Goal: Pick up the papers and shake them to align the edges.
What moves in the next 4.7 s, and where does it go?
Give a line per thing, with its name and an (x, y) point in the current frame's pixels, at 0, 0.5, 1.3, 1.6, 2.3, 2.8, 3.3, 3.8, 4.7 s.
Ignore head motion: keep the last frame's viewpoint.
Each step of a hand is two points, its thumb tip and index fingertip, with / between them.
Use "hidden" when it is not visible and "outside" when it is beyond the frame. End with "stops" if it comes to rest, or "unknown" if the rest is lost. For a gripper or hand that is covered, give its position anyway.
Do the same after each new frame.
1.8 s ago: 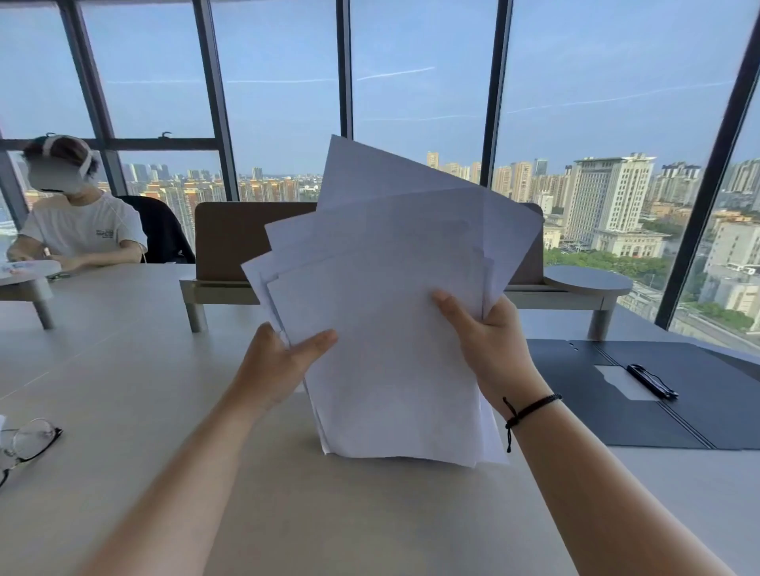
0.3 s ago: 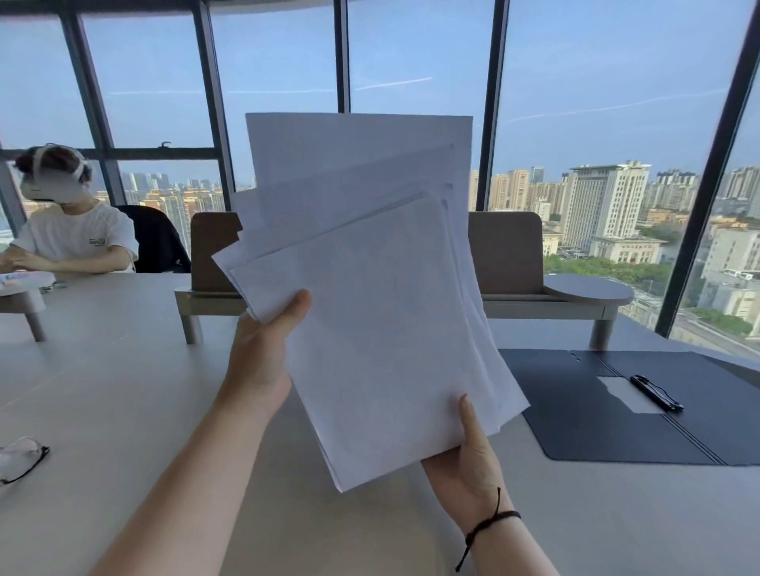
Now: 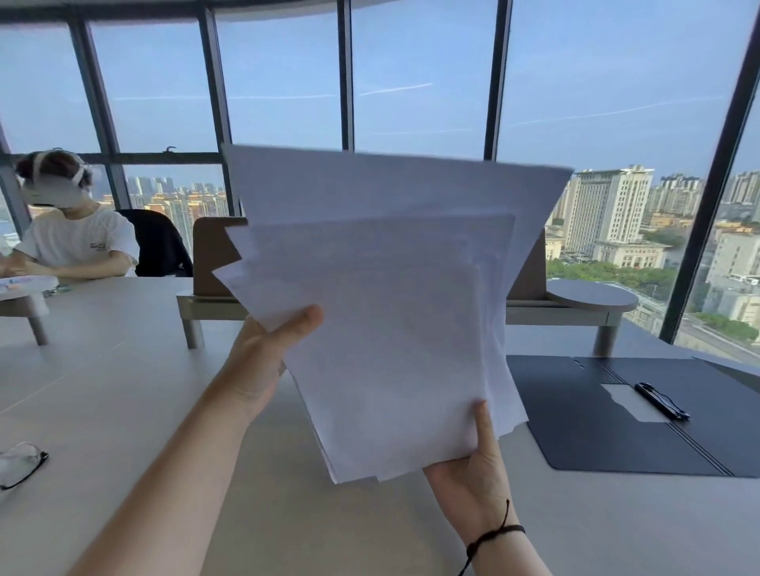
stack of white papers: (386, 318) (385, 321) (371, 301) (377, 301) (384, 344) (392, 358) (389, 366) (389, 382) (392, 368)
left hand: (325, 320)/(326, 284) (310, 270)/(314, 255) (313, 287)/(318, 283) (320, 284)/(325, 281) (344, 288)/(334, 260) (348, 275)/(351, 247) (357, 291)/(362, 234) (333, 271)/(335, 271) (334, 258)/(334, 235)
right hand: (472, 398)/(441, 387) (461, 401)/(436, 388) (425, 368)/(448, 331) (429, 340)/(435, 320) (426, 290)/(439, 266) (440, 286)/(437, 258) (432, 291)/(435, 241) (435, 290)/(444, 279) (436, 300)/(437, 301)

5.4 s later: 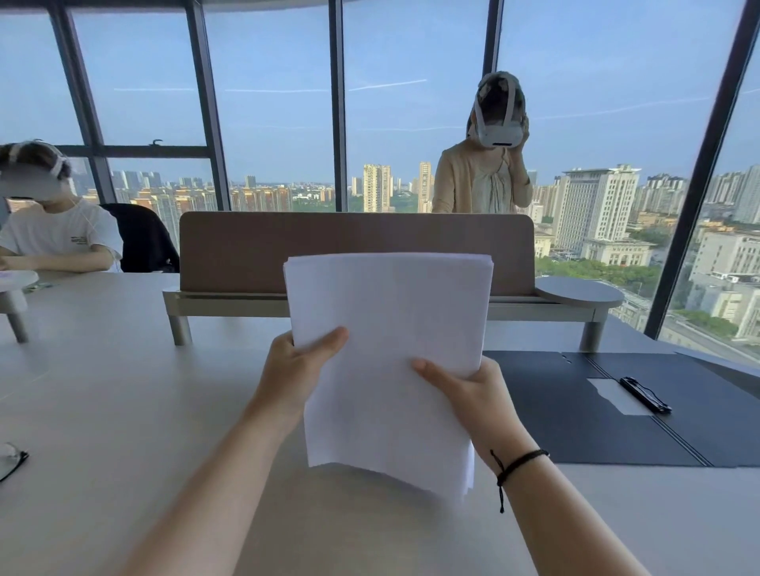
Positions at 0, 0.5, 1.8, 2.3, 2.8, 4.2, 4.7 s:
stack of white papers: (388, 362) (388, 367) (375, 355) (374, 387) (379, 371) (385, 335) (390, 374)
left hand: (353, 332)/(352, 327) (362, 395)/(357, 381) (299, 342)/(299, 331) (294, 369)/(297, 355) (283, 366)/(292, 360) (334, 309)/(332, 289) (328, 386)/(342, 370)
right hand: (416, 365)/(416, 361) (415, 402)/(413, 394) (461, 378)/(457, 366) (447, 390)/(443, 379) (459, 396)/(451, 382) (441, 374)/(437, 355) (432, 427)/(427, 411)

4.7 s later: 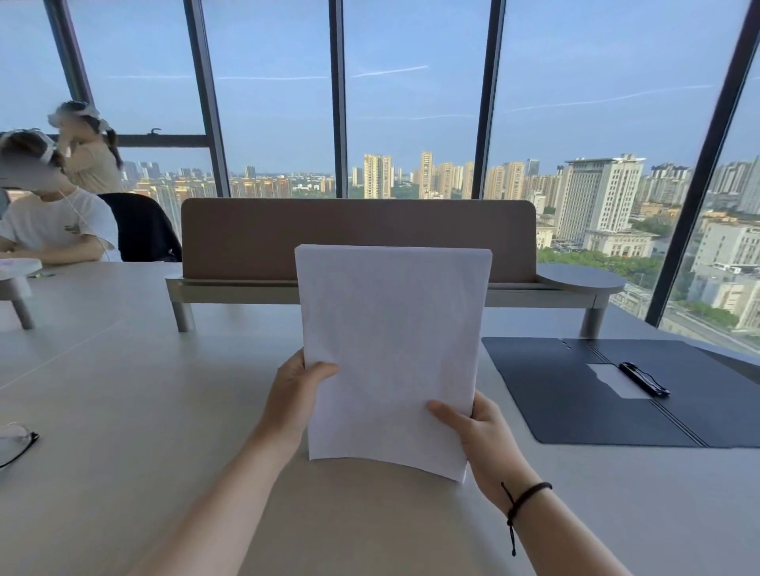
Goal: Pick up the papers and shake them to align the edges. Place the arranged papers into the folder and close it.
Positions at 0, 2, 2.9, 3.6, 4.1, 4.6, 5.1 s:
stack of white papers: (392, 356) (481, 370) (406, 393) (412, 423) (457, 407) (448, 422) (432, 441)
black clip folder: (629, 390) (492, 421) (343, 443) (343, 454) stops
left hand: (332, 367)/(345, 352) (414, 428)/(414, 427) (350, 362)/(373, 378) (364, 396)/(381, 404) (378, 412)/(369, 416) (362, 408)/(356, 421) (359, 409)/(353, 422)
right hand: (434, 407)/(428, 392) (524, 409)/(513, 421) (452, 424)/(440, 434) (467, 411)/(448, 415) (507, 402)/(493, 403) (501, 407)/(485, 411) (482, 417)/(468, 427)

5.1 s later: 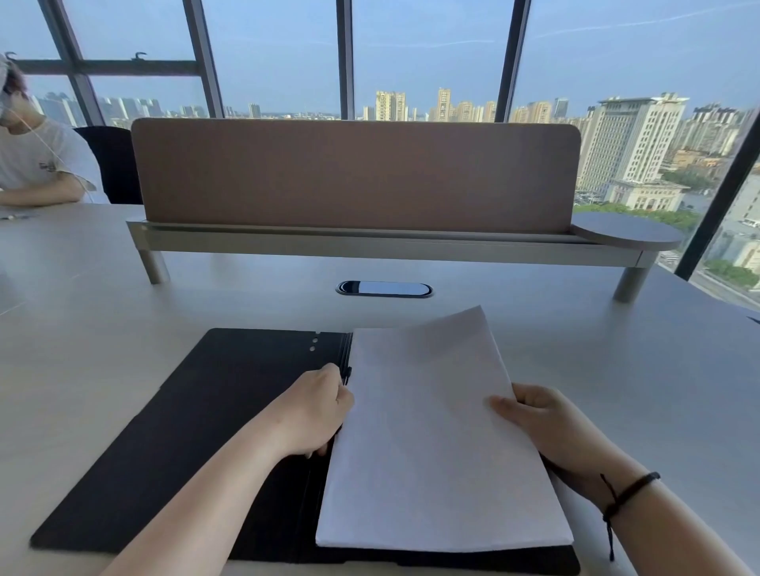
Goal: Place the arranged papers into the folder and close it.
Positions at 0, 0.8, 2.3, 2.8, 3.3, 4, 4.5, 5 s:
black clip folder: (318, 439) (318, 439) (321, 422) (327, 419) (439, 425) (424, 425) (426, 429) (505, 416)
left hand: (341, 387)/(334, 401) (354, 386)/(336, 398) (202, 406)/(165, 396) (272, 311)/(226, 299) (534, 385)/(504, 331) (377, 419)/(384, 388) (384, 433)/(382, 399) (475, 425)/(461, 387)
right hand: (493, 401)/(475, 412) (503, 417)/(501, 419) (394, 467)/(392, 441) (357, 483)/(362, 444) (398, 510)/(398, 528) (415, 457)/(410, 423) (400, 442)/(408, 403) (491, 416)/(497, 381)

